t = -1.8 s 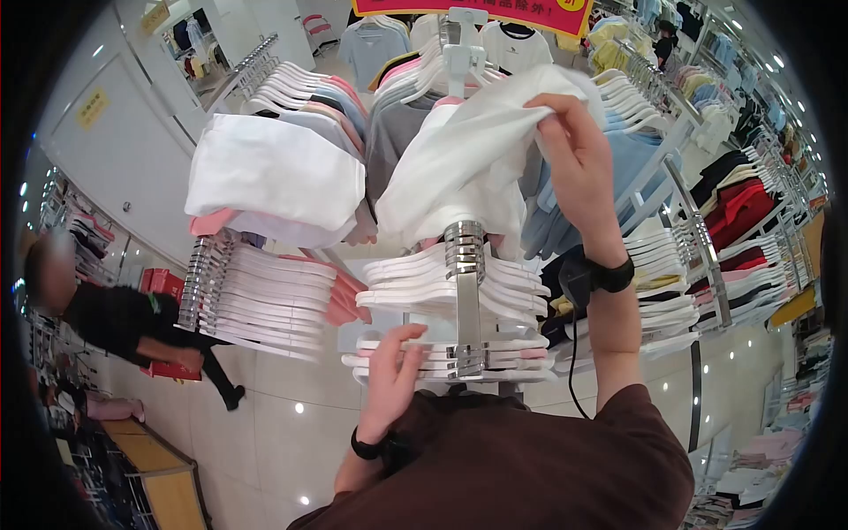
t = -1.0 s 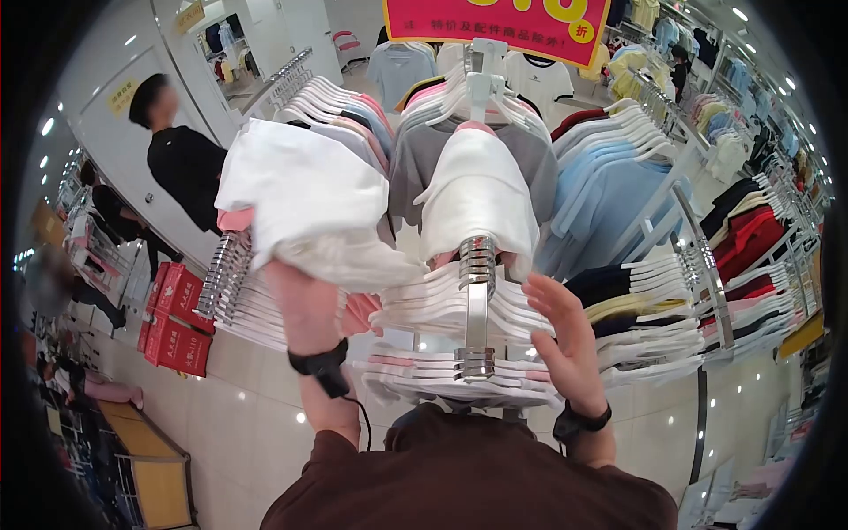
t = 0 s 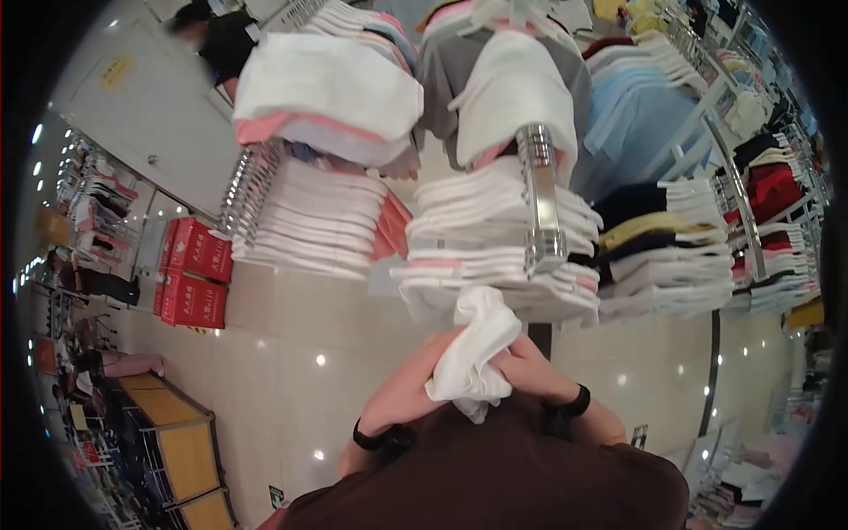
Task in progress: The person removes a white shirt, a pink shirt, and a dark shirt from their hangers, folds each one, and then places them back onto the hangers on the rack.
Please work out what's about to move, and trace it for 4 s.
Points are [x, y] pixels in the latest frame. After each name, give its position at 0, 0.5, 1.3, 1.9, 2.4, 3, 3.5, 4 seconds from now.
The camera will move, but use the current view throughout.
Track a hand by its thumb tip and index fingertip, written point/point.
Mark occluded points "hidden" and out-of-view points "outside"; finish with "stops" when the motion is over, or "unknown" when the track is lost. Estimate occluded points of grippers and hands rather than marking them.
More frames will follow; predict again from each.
white T-shirt: [474, 351] [493, 378] [474, 381] [460, 375] [462, 364] [424, 383] [412, 382] [412, 364]
white hanger with metal hook: hidden hidden hidden hidden hidden [538, 209] [591, 205] [623, 349]
left hand: [465, 383]/[473, 335] [432, 377]/[456, 363] [461, 402]/[467, 368] [401, 356]/[409, 348] [384, 360]/[389, 352] [414, 375]/[423, 379] [391, 361]/[401, 361] [387, 345]/[402, 333]
right hand: [480, 350]/[462, 334] [528, 365]/[502, 346] [466, 396]/[458, 391] [508, 365]/[495, 371] [526, 348]/[520, 356] [544, 218]/[550, 205] [606, 224]/[610, 220] [662, 385]/[631, 373]

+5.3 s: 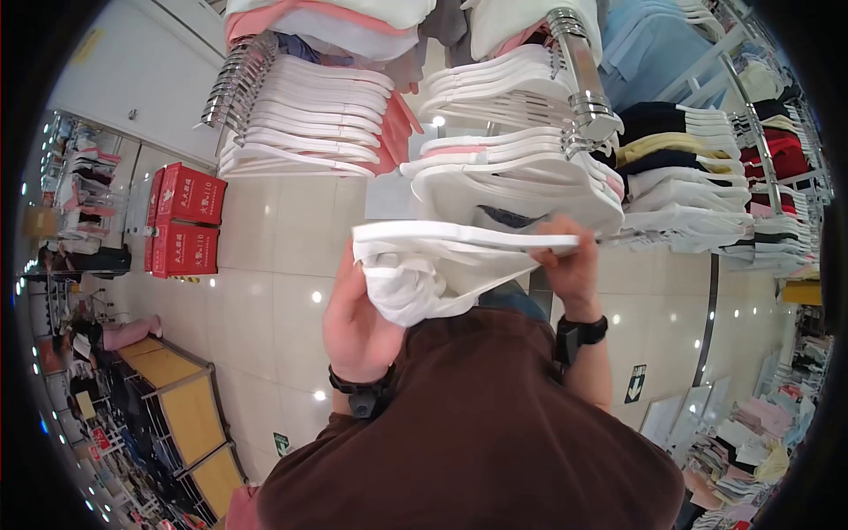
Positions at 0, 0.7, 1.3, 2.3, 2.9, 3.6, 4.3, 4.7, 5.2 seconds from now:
white T-shirt: [417, 281] [494, 239] [513, 231] [484, 188] [499, 213] stops
white T-shirt: [523, 19] [523, 19] [523, 19] [523, 19] [523, 19] [528, 9] [402, 96] [415, 178] [441, 211]
white hanger with metal hook: [510, 249] [546, 246] [552, 210] [535, 172] stops
left hand: [349, 270]/[375, 220] [445, 219]/[439, 215] [462, 210]/[455, 197] [531, 111]/[510, 81] [626, 105]/[602, 98] [629, 107]/[601, 104] [556, 114]/[527, 74] [535, 143]/[502, 90] [466, 261]/[450, 199]
right hand: [590, 229]/[554, 247] [562, 254]/[570, 250] [569, 198]/[565, 188] [556, 174]/[551, 153] [618, 123]/[611, 109] [637, 47]/[631, 43] [625, 112]/[623, 84] [631, 175]/[631, 141] [521, 326]/[499, 237]

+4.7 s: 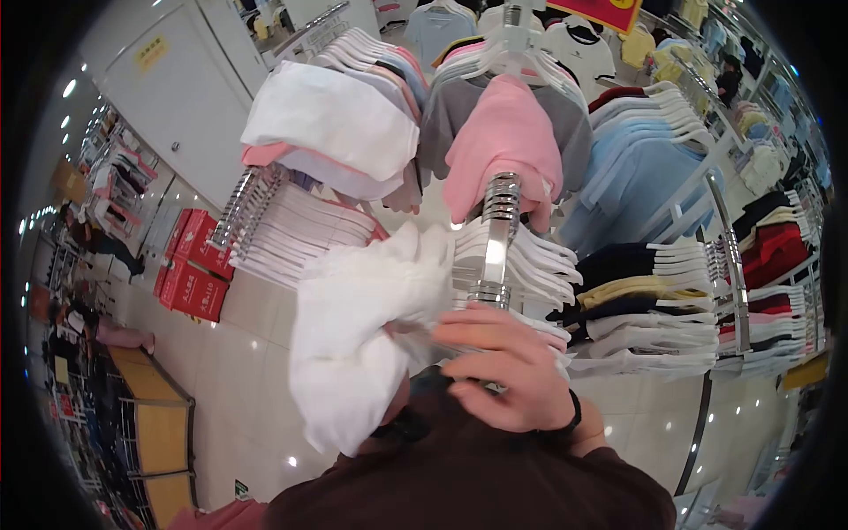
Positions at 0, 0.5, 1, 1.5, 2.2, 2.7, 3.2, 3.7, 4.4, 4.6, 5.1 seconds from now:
white T-shirt: [364, 325] [362, 356] [325, 389] [335, 391] [347, 417] [368, 422] [365, 421] [340, 382] [315, 387] [325, 405] [335, 398]
white hanger with metal hook: hidden hidden hidden hidden hidden hidden hidden hidden [496, 279] [506, 273] [590, 381]
left hand: [399, 349]/[388, 303] [349, 412]/[346, 372] [272, 386]/[282, 356] [298, 406]/[299, 377] [320, 426]/[325, 407] [350, 428]/[355, 417] [347, 398]/[349, 392] [287, 370]/[291, 363] [294, 382]/[301, 386] [298, 385]/[304, 389] [306, 380]/[313, 383]
right hand: [449, 392]/[453, 368] [388, 460]/[377, 402] [339, 457]/[330, 414] [325, 425]/[324, 408] [361, 415]/[352, 413] [360, 412]/[362, 413] [361, 414]/[366, 407] [380, 420]/[375, 405] [499, 274]/[517, 258] [519, 280]/[533, 268] [604, 422]/[611, 416]

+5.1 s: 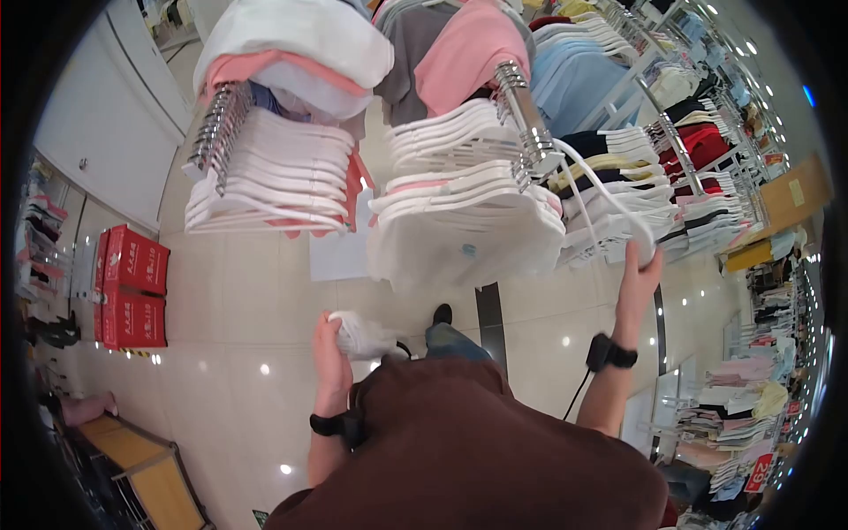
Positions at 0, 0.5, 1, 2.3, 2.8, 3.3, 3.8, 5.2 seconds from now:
white T-shirt: [363, 337] [394, 317] [426, 326] [396, 319] [426, 304] [442, 297] [482, 298] [541, 266]
white hanger with metal hook: [612, 219] [542, 269] [527, 264] [446, 306] [466, 302] [471, 289] [487, 273] [563, 231]
left hand: [334, 320]/[342, 319] [368, 297]/[394, 295] [398, 304]/[405, 286] [316, 297]/[325, 288] [375, 296]/[370, 303] [421, 302]/[417, 283] [462, 310]/[455, 295] [550, 262]/[554, 265]
right hand: [639, 243]/[637, 244] [613, 285]/[571, 296] [613, 280]/[552, 286] [482, 294]/[482, 310] [465, 307]/[477, 306] [483, 286]/[486, 286] [492, 265]/[489, 264] [566, 225]/[560, 230]

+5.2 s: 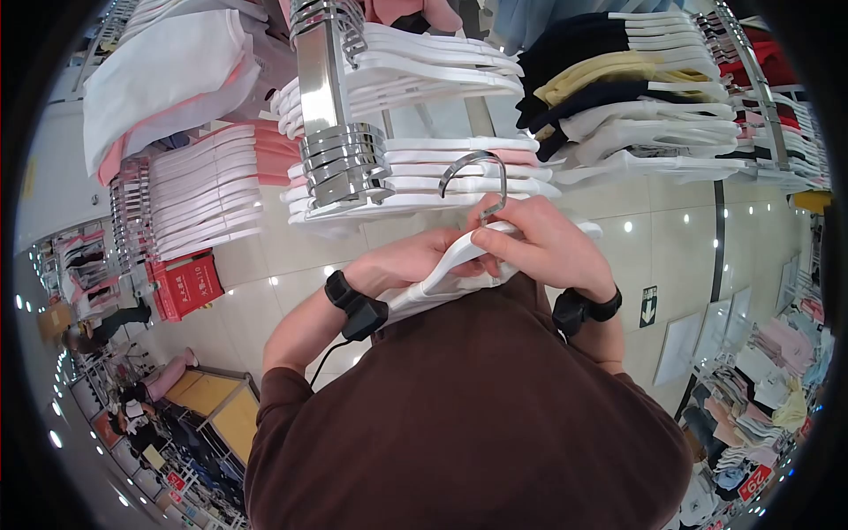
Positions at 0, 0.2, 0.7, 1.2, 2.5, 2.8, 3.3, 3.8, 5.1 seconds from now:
white T-shirt: [444, 291] [441, 295] [443, 299] [442, 297] [400, 244] [398, 236] [432, 227] [443, 211] [423, 222]
pink T-shirt: [413, 13] [413, 13] [413, 13] [413, 13] [413, 13] [413, 13] [413, 13] [413, 13] outside
white hanger with metal hook: [477, 241] [472, 243] [473, 243] [471, 241] [402, 229] [392, 220] [404, 209] [407, 197] [396, 203]
left hand: [478, 268]/[495, 263] [481, 286]/[497, 276] [489, 290]/[502, 262] [487, 263]/[502, 247] [327, 265]/[318, 223] [317, 262]/[271, 193] [349, 210]/[312, 139] [380, 194]/[317, 126] [382, 197]/[335, 151]
right hand: [481, 235]/[478, 234] [475, 237]/[475, 236] [473, 234]/[474, 227] [472, 233]/[472, 226] [401, 247]/[381, 209] [370, 245]/[367, 215] [389, 231]/[393, 213] [438, 197]/[437, 176] unknown

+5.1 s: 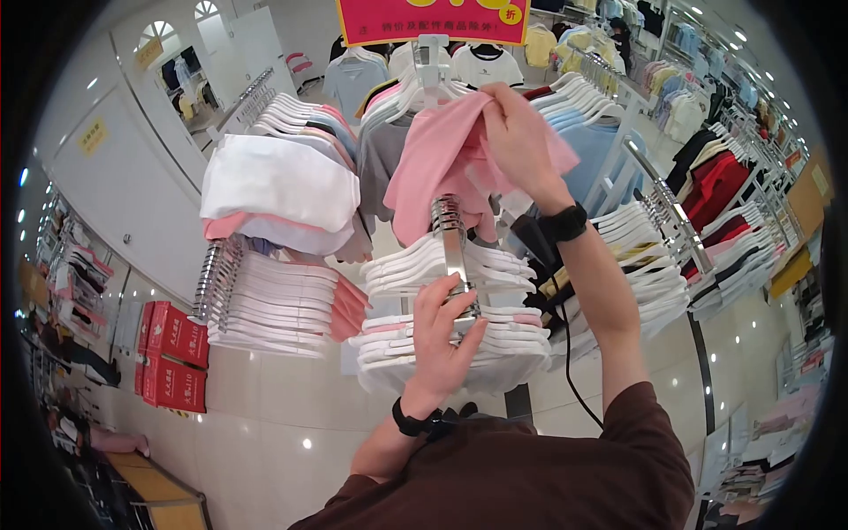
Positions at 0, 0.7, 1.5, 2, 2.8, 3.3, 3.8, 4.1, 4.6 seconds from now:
pink T-shirt: [464, 146] [288, 415] [366, 463] [494, 461] [541, 452] [508, 450] [474, 458] [466, 462] [472, 454]
left hand: [481, 323]/[472, 293] [280, 429]/[288, 389] [384, 483]/[363, 436] [471, 449]/[487, 435] [484, 440]/[496, 434] [488, 442]/[490, 436] [453, 467]/[447, 457] [423, 475]/[418, 452] [430, 426]/[459, 416]
right hand: [491, 105]/[483, 98] [341, 440]/[331, 406] [418, 429]/[393, 432] [527, 420]/[503, 430] [590, 401]/[580, 420] [495, 457]/[498, 439] [505, 432]/[496, 424] [493, 436]/[486, 430] [482, 433]/[479, 437]

